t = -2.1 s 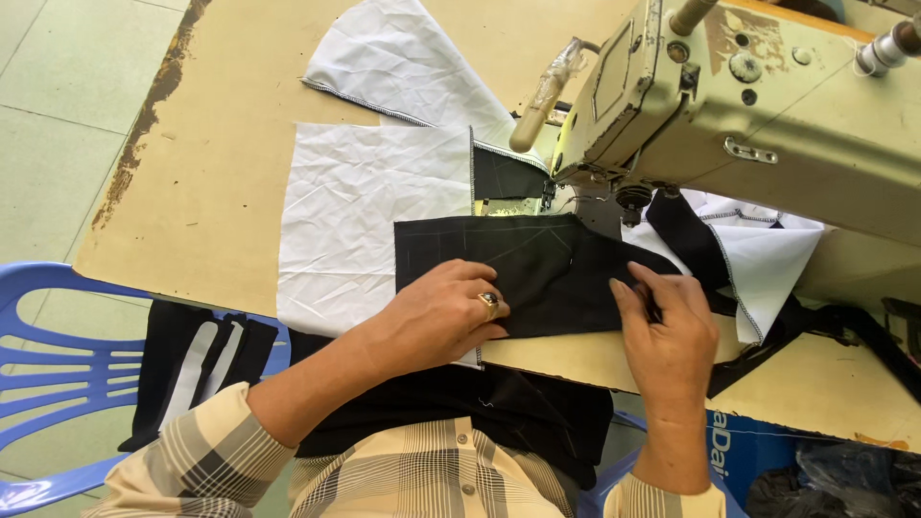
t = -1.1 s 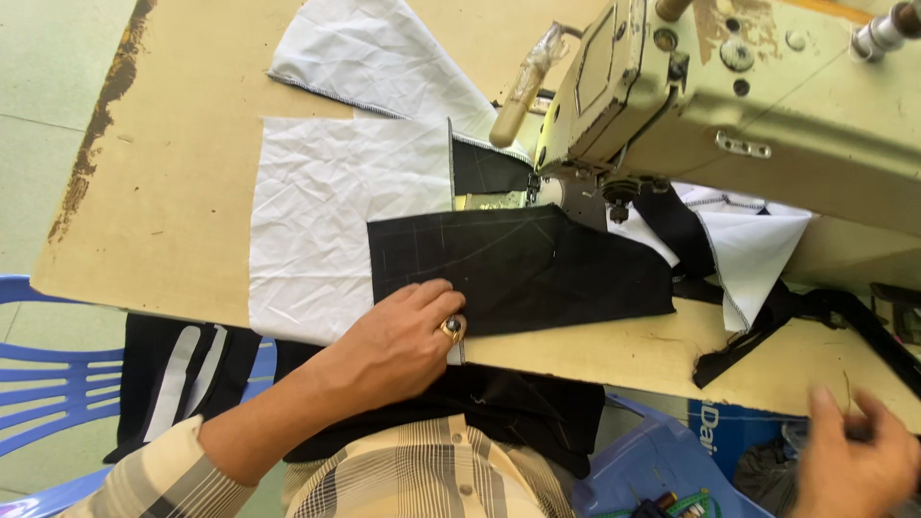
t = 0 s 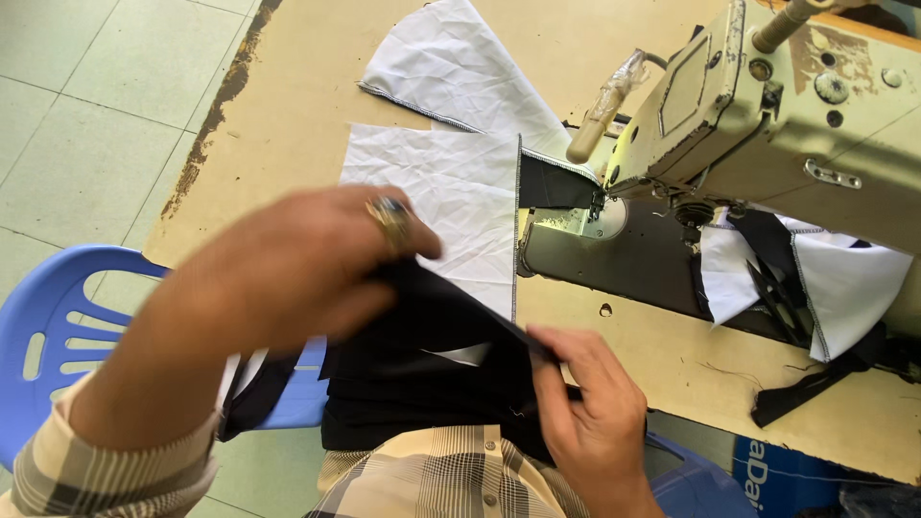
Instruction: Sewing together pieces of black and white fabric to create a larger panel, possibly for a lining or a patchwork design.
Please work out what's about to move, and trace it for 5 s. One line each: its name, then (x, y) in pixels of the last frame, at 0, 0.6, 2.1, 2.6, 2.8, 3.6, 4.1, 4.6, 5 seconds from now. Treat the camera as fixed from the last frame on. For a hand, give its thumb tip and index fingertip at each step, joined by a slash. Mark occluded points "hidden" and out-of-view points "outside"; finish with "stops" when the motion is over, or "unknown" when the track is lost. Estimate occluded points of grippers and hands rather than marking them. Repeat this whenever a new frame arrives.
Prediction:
black fabric piece: (439, 319) (462, 272) (514, 257) (531, 267) (531, 266) (508, 296) (483, 326) (419, 245) (498, 318)
white fabric piece: (446, 209) (446, 209) (459, 324) (472, 335) (472, 337) (432, 325) (398, 347) (371, 286) (422, 252)
left hand: (393, 300)/(447, 253) (519, 165)/(517, 146) (380, 148)/(368, 127) (416, 155)/(406, 144) (413, 149)/(401, 143) (561, 207)/(559, 199) (547, 202)/(549, 195) (468, 100)/(461, 90) (574, 248)/(573, 237)
right hand: (536, 367)/(525, 347) (491, 343)/(491, 330) (657, 334)/(674, 329) (687, 338)/(703, 326) (691, 339)/(715, 332) (529, 331)/(584, 274) (509, 390)/(508, 366) (440, 368)/(437, 343) (510, 417)/(507, 398)

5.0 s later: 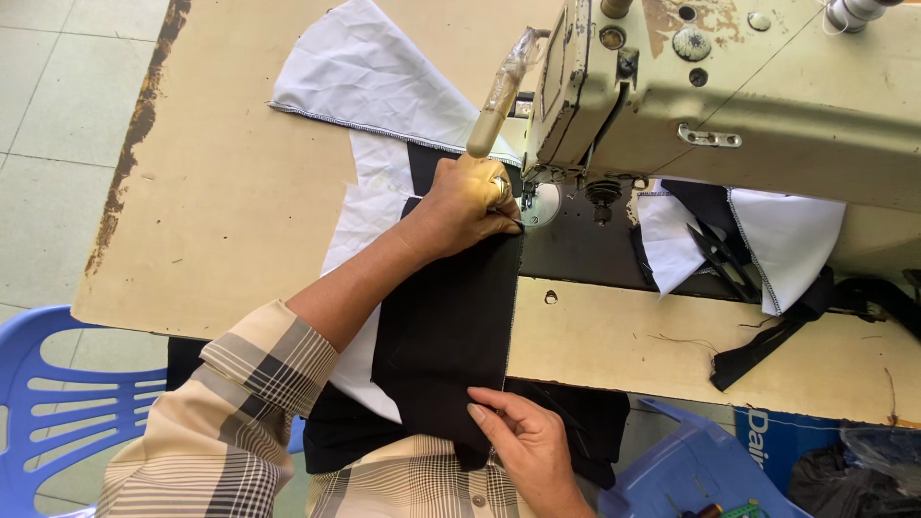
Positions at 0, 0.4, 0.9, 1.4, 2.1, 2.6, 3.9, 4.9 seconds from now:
black fabric piece: (449, 319) (450, 319) (451, 322) (448, 323) (458, 314) (462, 308) (459, 308) (459, 284)
white fabric piece: (357, 266) (359, 259) (356, 262) (357, 262) (362, 252) (363, 248) (365, 251) (362, 264)
left hand: (518, 236)/(514, 225) (519, 238)/(514, 219) (512, 302)/(523, 248) (516, 303)/(529, 244) (521, 290)/(534, 234) (521, 283)/(536, 234) (518, 270)/(529, 225) (501, 373)/(520, 331)
right hand: (473, 418)/(469, 398) (474, 415)/(469, 395) (513, 358)/(522, 343) (550, 247)/(536, 232) (556, 245)/(540, 226) (565, 247)/(551, 224) (480, 422)/(505, 387) (499, 397)/(513, 432)

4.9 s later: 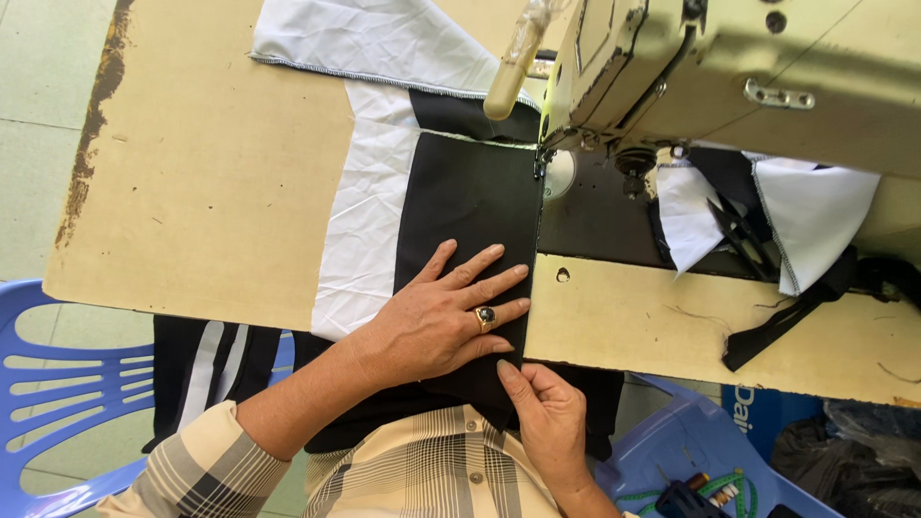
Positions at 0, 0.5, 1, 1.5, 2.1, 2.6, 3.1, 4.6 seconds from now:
black fabric piece: (463, 259) (469, 252) (468, 238) (479, 226) (483, 191) (483, 185) (480, 193) (475, 182)
white fabric piece: (360, 237) (359, 236) (359, 230) (374, 199) (381, 178) (380, 177) (375, 189) (376, 171)
left hand: (509, 353)/(528, 310) (514, 355)/(538, 315) (515, 328)/(540, 294) (525, 282)/(547, 249) (529, 239)/(550, 206) (526, 241)/(545, 208) (510, 366)/(517, 350) (508, 333)/(534, 311)
right hand: (503, 376)/(518, 411) (561, 218)/(544, 204) (567, 227)/(540, 211) (569, 228)/(542, 211) (571, 217)/(547, 200) (524, 369)/(538, 330) (529, 367)/(521, 365) (571, 241)/(558, 226)

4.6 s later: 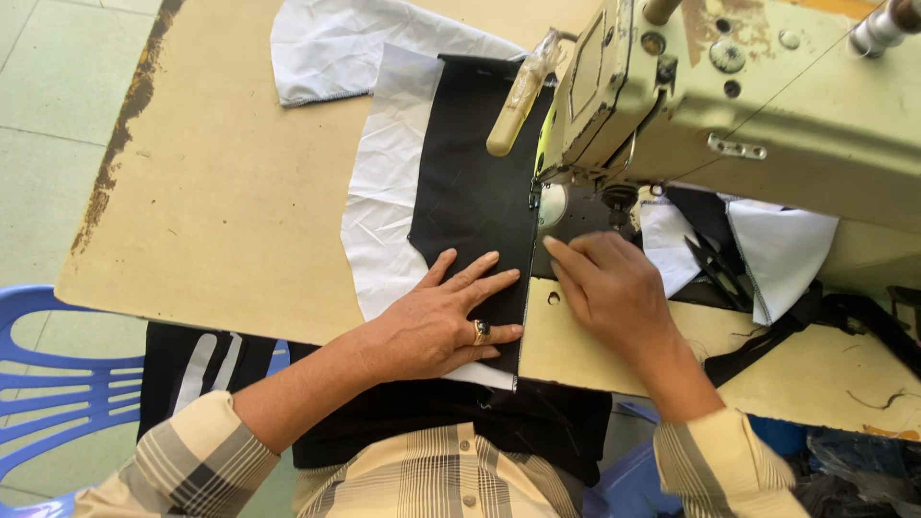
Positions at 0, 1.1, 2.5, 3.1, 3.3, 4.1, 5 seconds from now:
black fabric piece: (472, 216) (480, 172) (483, 162) (482, 149) (484, 143) (481, 106) (480, 101)
white fabric piece: (381, 201) (392, 156) (398, 149) (397, 141) (399, 135) (404, 115) (403, 111)
left hand: (499, 358)/(524, 338) (509, 299)/(533, 280) (514, 294)/(523, 287) (508, 307)/(522, 286) (510, 294)/(529, 274) (522, 243)/(525, 235) (525, 253)/(521, 231)
right hand: (559, 274)/(547, 259) (557, 255)/(537, 242) (550, 297)/(528, 293) (552, 282)/(536, 281) (552, 271)/(537, 270) (561, 243)/(539, 227) (560, 247)/(536, 234)

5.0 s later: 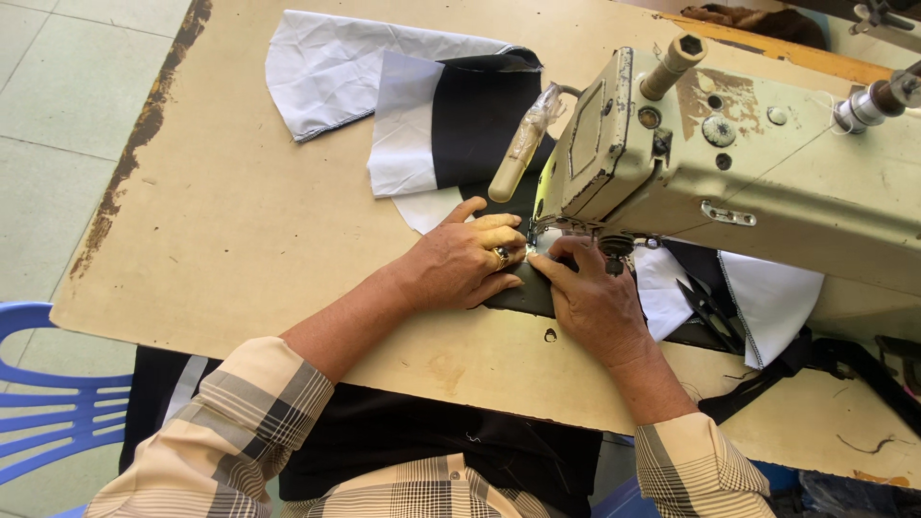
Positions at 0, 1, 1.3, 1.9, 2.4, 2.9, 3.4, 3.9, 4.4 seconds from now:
black fabric piece: (482, 137) (421, 161) (425, 217) (463, 259) (481, 256) (492, 226) (470, 197) (481, 128) (481, 128)
white fabric piece: (406, 144) (414, 240) (468, 288) (516, 332) (555, 299) (491, 300) (368, 179) (434, 125) (434, 125)
sewn white and black fabric panel: (338, 65) (294, 286) (346, 377) (363, 409) (388, 420) (360, 301) outside (440, 304) (486, 331)
black thread snips: (709, 314) (709, 314) (709, 301) (559, 357) (462, 378) (697, 337) (726, 362) stops
left hand: (523, 289)/(519, 266) (377, 361)/(319, 376) (312, 221)/(285, 241) (407, 347)/(427, 313) (451, 390)/(478, 316) (328, 186)/(302, 103) (215, 514)/(263, 507) (411, 186)/(394, 141) (365, 315)/(365, 299)
right hand: (557, 283)/(534, 269) (589, 268)/(574, 255) (697, 318)/(722, 296) (560, 361)/(563, 324) (470, 367)/(475, 357) (673, 343)/(700, 324) (419, 288)/(424, 273) (475, 355)/(484, 321) (570, 352)/(575, 322)

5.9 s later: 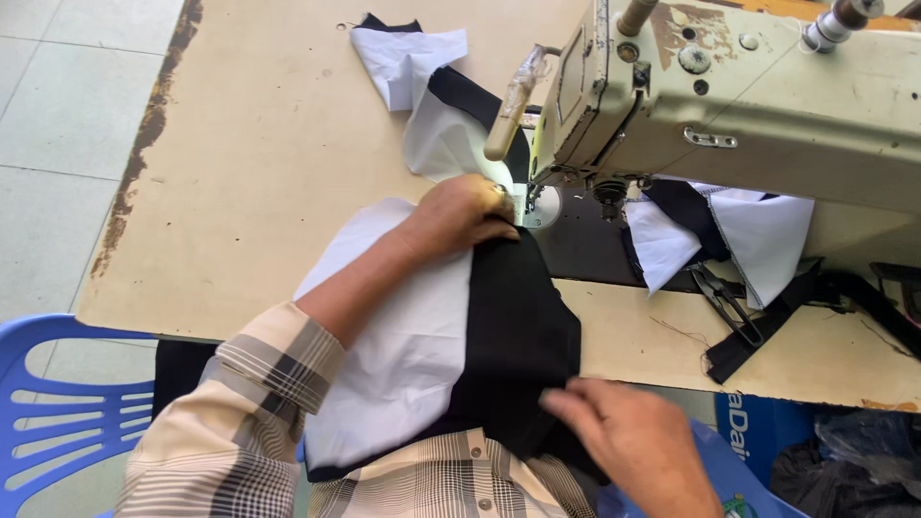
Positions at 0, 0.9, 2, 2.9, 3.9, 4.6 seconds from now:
sewn white and black fabric panel: (439, 338) (471, 323) (481, 323) (483, 320) (492, 300) (486, 299)
left hand: (516, 241)/(509, 228) (521, 302)/(527, 264) (528, 235)/(525, 221) (525, 291)/(532, 251) (520, 261)/(535, 233) (522, 307)/(536, 251)
right hand: (542, 412)/(566, 406) (530, 311)/(535, 289) (523, 285)/(529, 265) (553, 252)/(531, 233) (546, 247)/(542, 220) (535, 284)/(531, 259)

